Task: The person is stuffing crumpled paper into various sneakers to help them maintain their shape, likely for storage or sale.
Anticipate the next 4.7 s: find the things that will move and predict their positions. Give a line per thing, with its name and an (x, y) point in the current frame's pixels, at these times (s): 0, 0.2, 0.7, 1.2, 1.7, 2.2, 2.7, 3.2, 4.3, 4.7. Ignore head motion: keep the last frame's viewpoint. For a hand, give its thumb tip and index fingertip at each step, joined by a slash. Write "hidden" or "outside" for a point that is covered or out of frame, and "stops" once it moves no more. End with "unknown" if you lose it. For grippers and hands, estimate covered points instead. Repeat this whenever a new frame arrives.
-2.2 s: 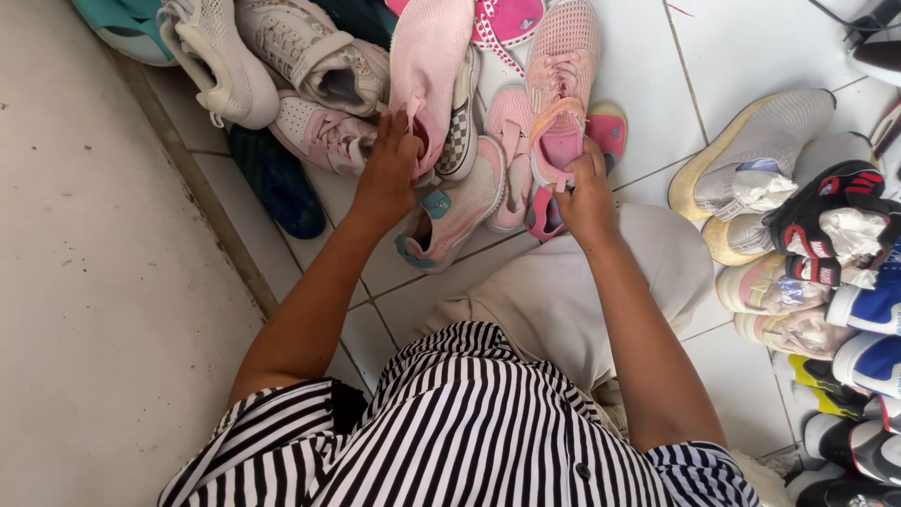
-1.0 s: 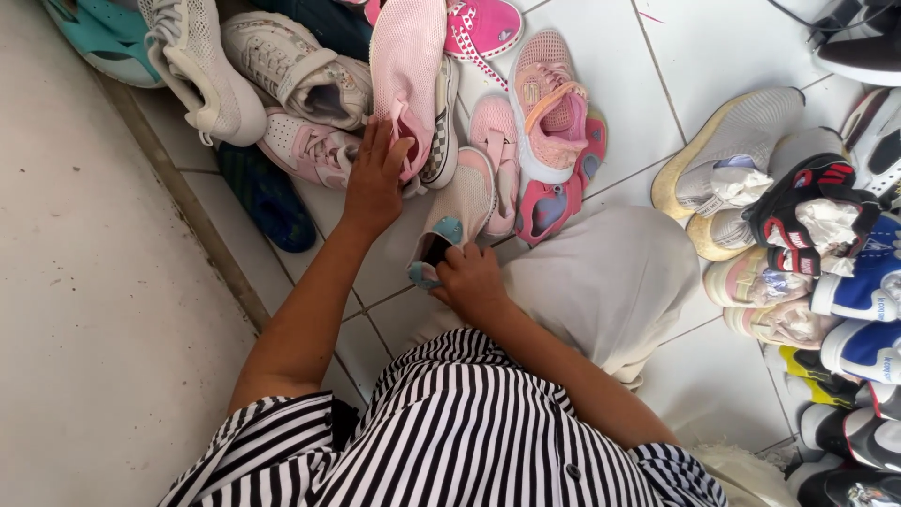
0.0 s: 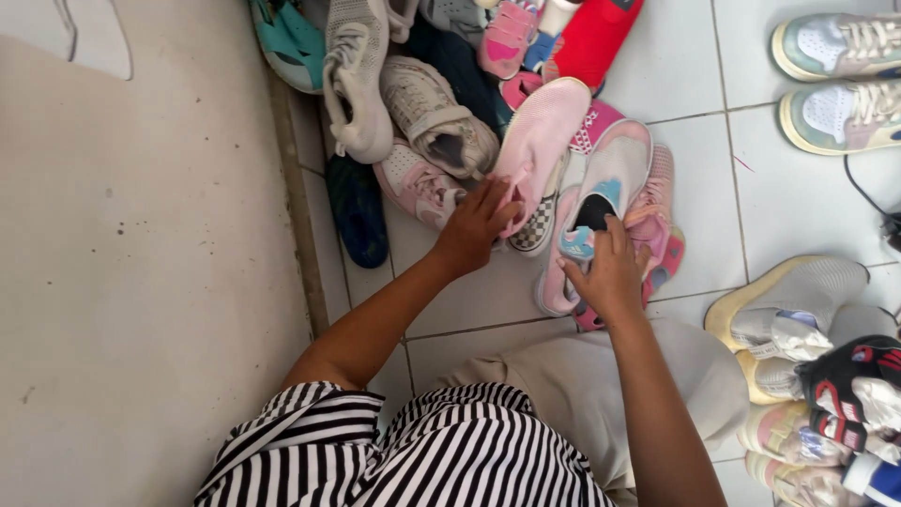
light pink knit slip-on shoe: (538, 152) (542, 151) (523, 191) stops
white mesh sneaker: (358, 77) (358, 77) (360, 76) (535, 126) (563, 105) (570, 91) stops
turquoise child's sandal: (289, 45) (289, 45) (289, 45) (289, 45) (296, 39) (454, 57) (471, 77) (491, 46) (512, 65) (513, 82)
navy child's shoe with white trim: hidden hidden outside outside outside outside (324, 1) (485, 132) stops
left hand: (502, 222)/(522, 205) (500, 213)/(502, 177) (364, 101)/(325, 86) (502, 143)/(480, 127) (340, 76)/(305, 59) (485, 152)/(459, 111) (343, 46)/outside (407, 61)/(406, 58) outside outside
right hand: (564, 266)/(596, 238) (566, 265)/(594, 234) (564, 244)/(589, 213) (522, 201)/(533, 156) (556, 158)/(590, 123) (478, 117)/(510, 65) (492, 121)/(511, 83) (509, 96)/(536, 56) (528, 109)/(546, 81) (529, 120)/(544, 95)

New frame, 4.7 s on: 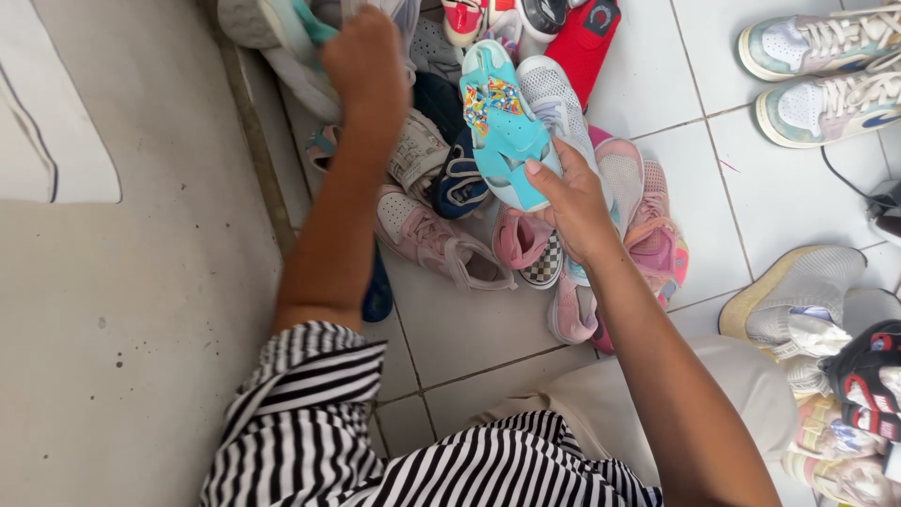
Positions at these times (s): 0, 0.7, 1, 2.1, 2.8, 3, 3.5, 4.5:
turquoise child's sandal: (507, 127) (546, 164) (542, 183) (829, 455) outside outside outside outside
turquoise child's sandal: (303, 28) (483, 139) (477, 140) (671, 233) outside outside (758, 503) (762, 497)
left hand: (373, 48)/(372, 37) (485, 179)/(480, 168) (495, 183)/(463, 167) (608, 255)/(625, 210) outside outside (750, 492)/(745, 480) outside/(734, 482)
right hand: (529, 164)/(537, 133) (558, 211)/(583, 181) (552, 225)/(577, 189) outside/(882, 484) outside outside outside outside

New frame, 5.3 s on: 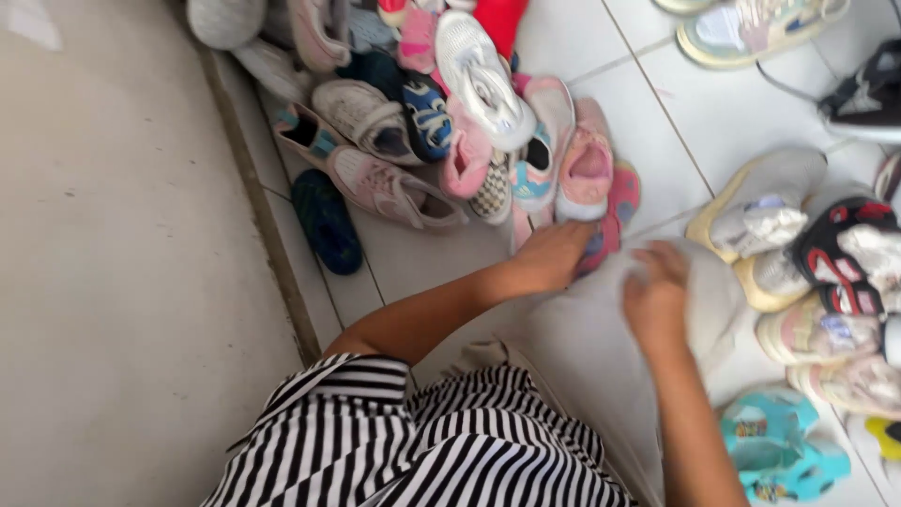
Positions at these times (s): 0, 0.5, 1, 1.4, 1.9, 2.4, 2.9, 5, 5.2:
grey and pink Adidas slip-on with blue heel: (541, 141) (541, 141) (541, 141) (541, 141) (548, 142) (536, 164) (539, 144) (473, 120) (473, 120)
white mesh sneaker: (483, 79) (483, 79) (483, 79) (483, 79) (483, 79) (486, 81) (372, 57) (269, 95) (269, 95)
hot pink water shoe with grey patches: (611, 218) (594, 227) (565, 260) (454, 90) (297, 107) (331, 148) stops
blue and green striped water shoe: hidden hidden hidden hidden hidden hidden hidden (532, 130) (571, 182)
left hand: (584, 255)/(600, 238) (546, 267)/(547, 242) (577, 293)/(584, 220) (480, 121)/(477, 88) (340, 156)/(339, 124) (512, 154)/(506, 91) (378, 93)/(362, 59) (323, 54)/(313, 65) (302, 155)/(306, 163)
right hand: (637, 278)/(640, 262) (568, 268)/(574, 247) (572, 268)/(582, 233) (604, 174)/(619, 138) (533, 211)/(547, 176) (522, 231)/(537, 213) (524, 206)/(545, 199) (540, 183)/(543, 169) (572, 227)/(580, 217)

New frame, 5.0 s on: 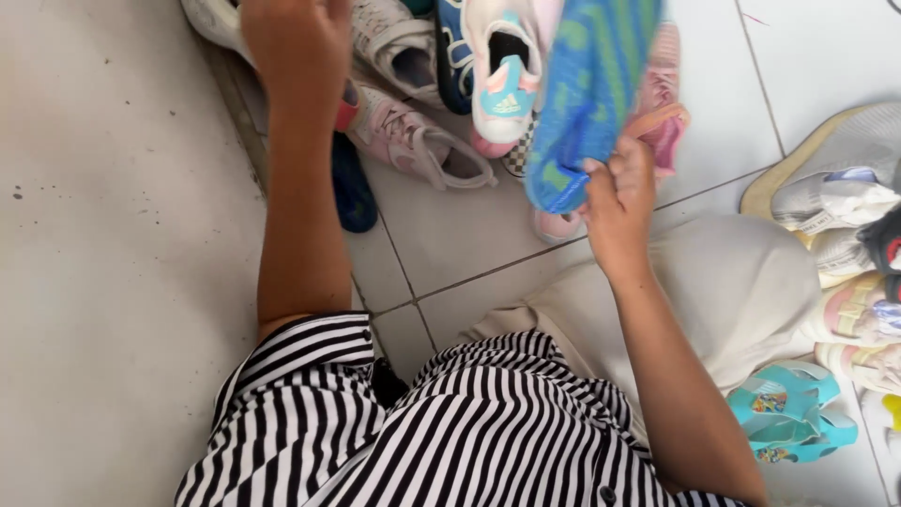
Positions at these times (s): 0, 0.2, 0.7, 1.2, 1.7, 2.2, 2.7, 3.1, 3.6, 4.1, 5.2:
blue and green striped water shoe: (594, 96) (623, 148) (576, 181) (649, 166) (678, 162) (627, 152) (609, 159) stops
blue and green striped water shoe: (353, 183) (353, 183) (343, 177) (373, 215) (505, 138) (565, 139) (545, 145) stops
left hand: outside (297, 102)/(302, 111) (340, 194)/(323, 180) (345, 205)/(319, 187) (432, 125)/(448, 80) (540, 163)/(550, 135) (570, 152)/(571, 132) (884, 424)/outside outside outside outside
right hand: (594, 162)/(599, 143) (616, 202)/(627, 188) (607, 214)/(609, 195) (641, 214)/(644, 197) (663, 214)/(672, 196) (633, 182)/(660, 159) (628, 252)/(630, 236) outside outside outside outside

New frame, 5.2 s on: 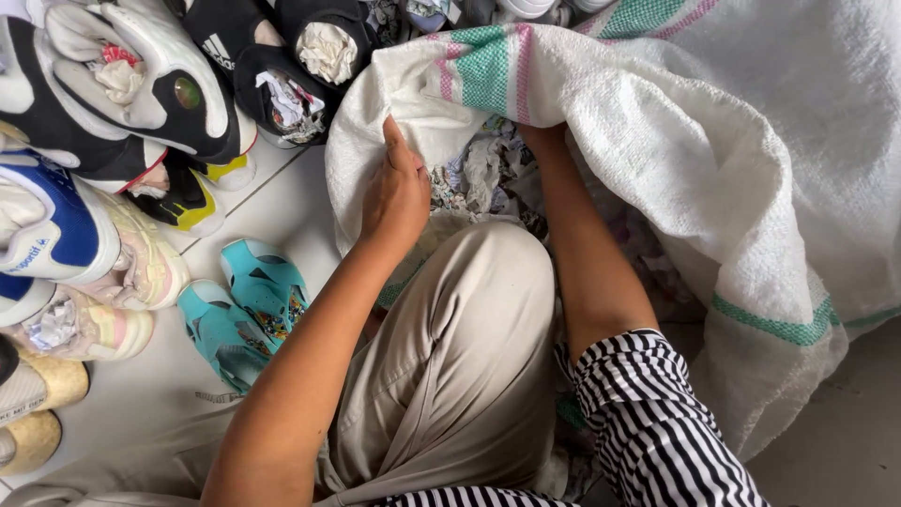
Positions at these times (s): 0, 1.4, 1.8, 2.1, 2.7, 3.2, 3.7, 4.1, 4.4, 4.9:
turquoise child's sandal: (268, 290) (268, 290) (268, 290) (268, 290) (282, 296) (270, 310) (265, 319) (262, 318) (261, 324) (250, 315)
turquoise child's sandal: (225, 335) (225, 335) (225, 335) (225, 335) (209, 346) (188, 362) stops
wad of crumpled printed paper: hidden (428, 199) (256, 339) (201, 382) (304, 296) (307, 287) (299, 312) (309, 291) (304, 302) (269, 363)
left hand: (423, 170)/(385, 119) (433, 243)/(381, 175) (266, 334)/(276, 322) (162, 362)/(214, 320) (282, 337)/(277, 344) (297, 332)/(265, 315) (276, 339)/(265, 319) (277, 339)/(254, 334) (257, 335)/(240, 311) (265, 327)/(248, 312)
right hand: (528, 128)/(540, 111) (446, 189)/(440, 161) (270, 328)/(244, 291) (187, 445)/(146, 359) (307, 318)/(316, 284) (309, 301)/(300, 285) (306, 334)/(296, 300) (315, 311)/(315, 280) (302, 320)/(298, 289) (208, 345)/(247, 344)

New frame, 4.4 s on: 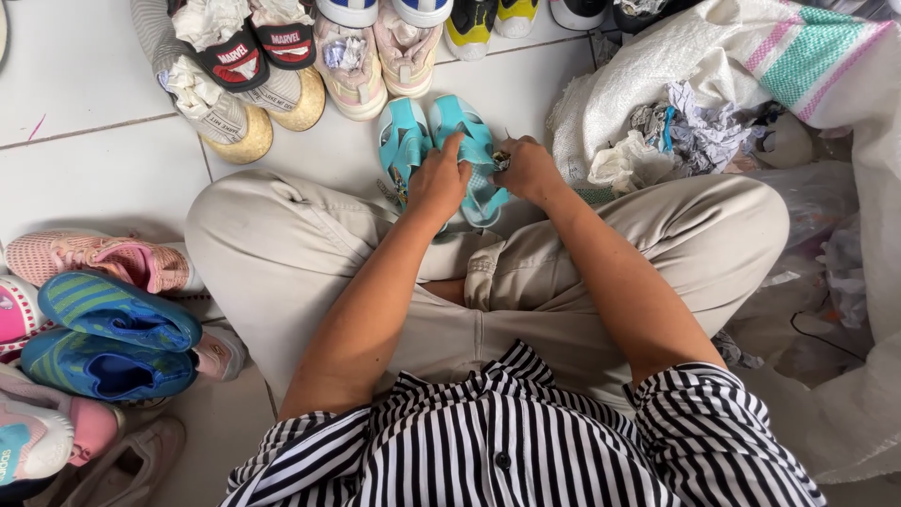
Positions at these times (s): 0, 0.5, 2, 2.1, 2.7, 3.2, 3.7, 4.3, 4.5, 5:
turquoise child's sandal: (469, 155) (464, 143) (464, 147) (465, 151) (463, 148) (467, 148) (460, 138) (453, 137) (450, 123) (481, 106)
wad of crumpled printed paper: (501, 161) (490, 177) (478, 178) (477, 184) (479, 181) (475, 182) hidden hidden hidden hidden
left hand: (460, 162)/(457, 135) (469, 160)/(461, 141) (462, 164)/(461, 144) (463, 163)/(461, 145) (469, 166)/(467, 145) (460, 161)/(461, 136) (460, 164)/(460, 137) (461, 169)/(455, 138) (459, 164)/(454, 126) (533, 155)/(518, 101)
right hand: (493, 174)/(500, 149) (467, 131)/(477, 154) (499, 171)/(497, 179) (499, 174)/(498, 181) (487, 148)/(492, 134) (489, 183)/(476, 126) (489, 141)/(480, 119) (474, 150)/(480, 128) (470, 142)/(477, 127) (723, 105)/(754, 140)

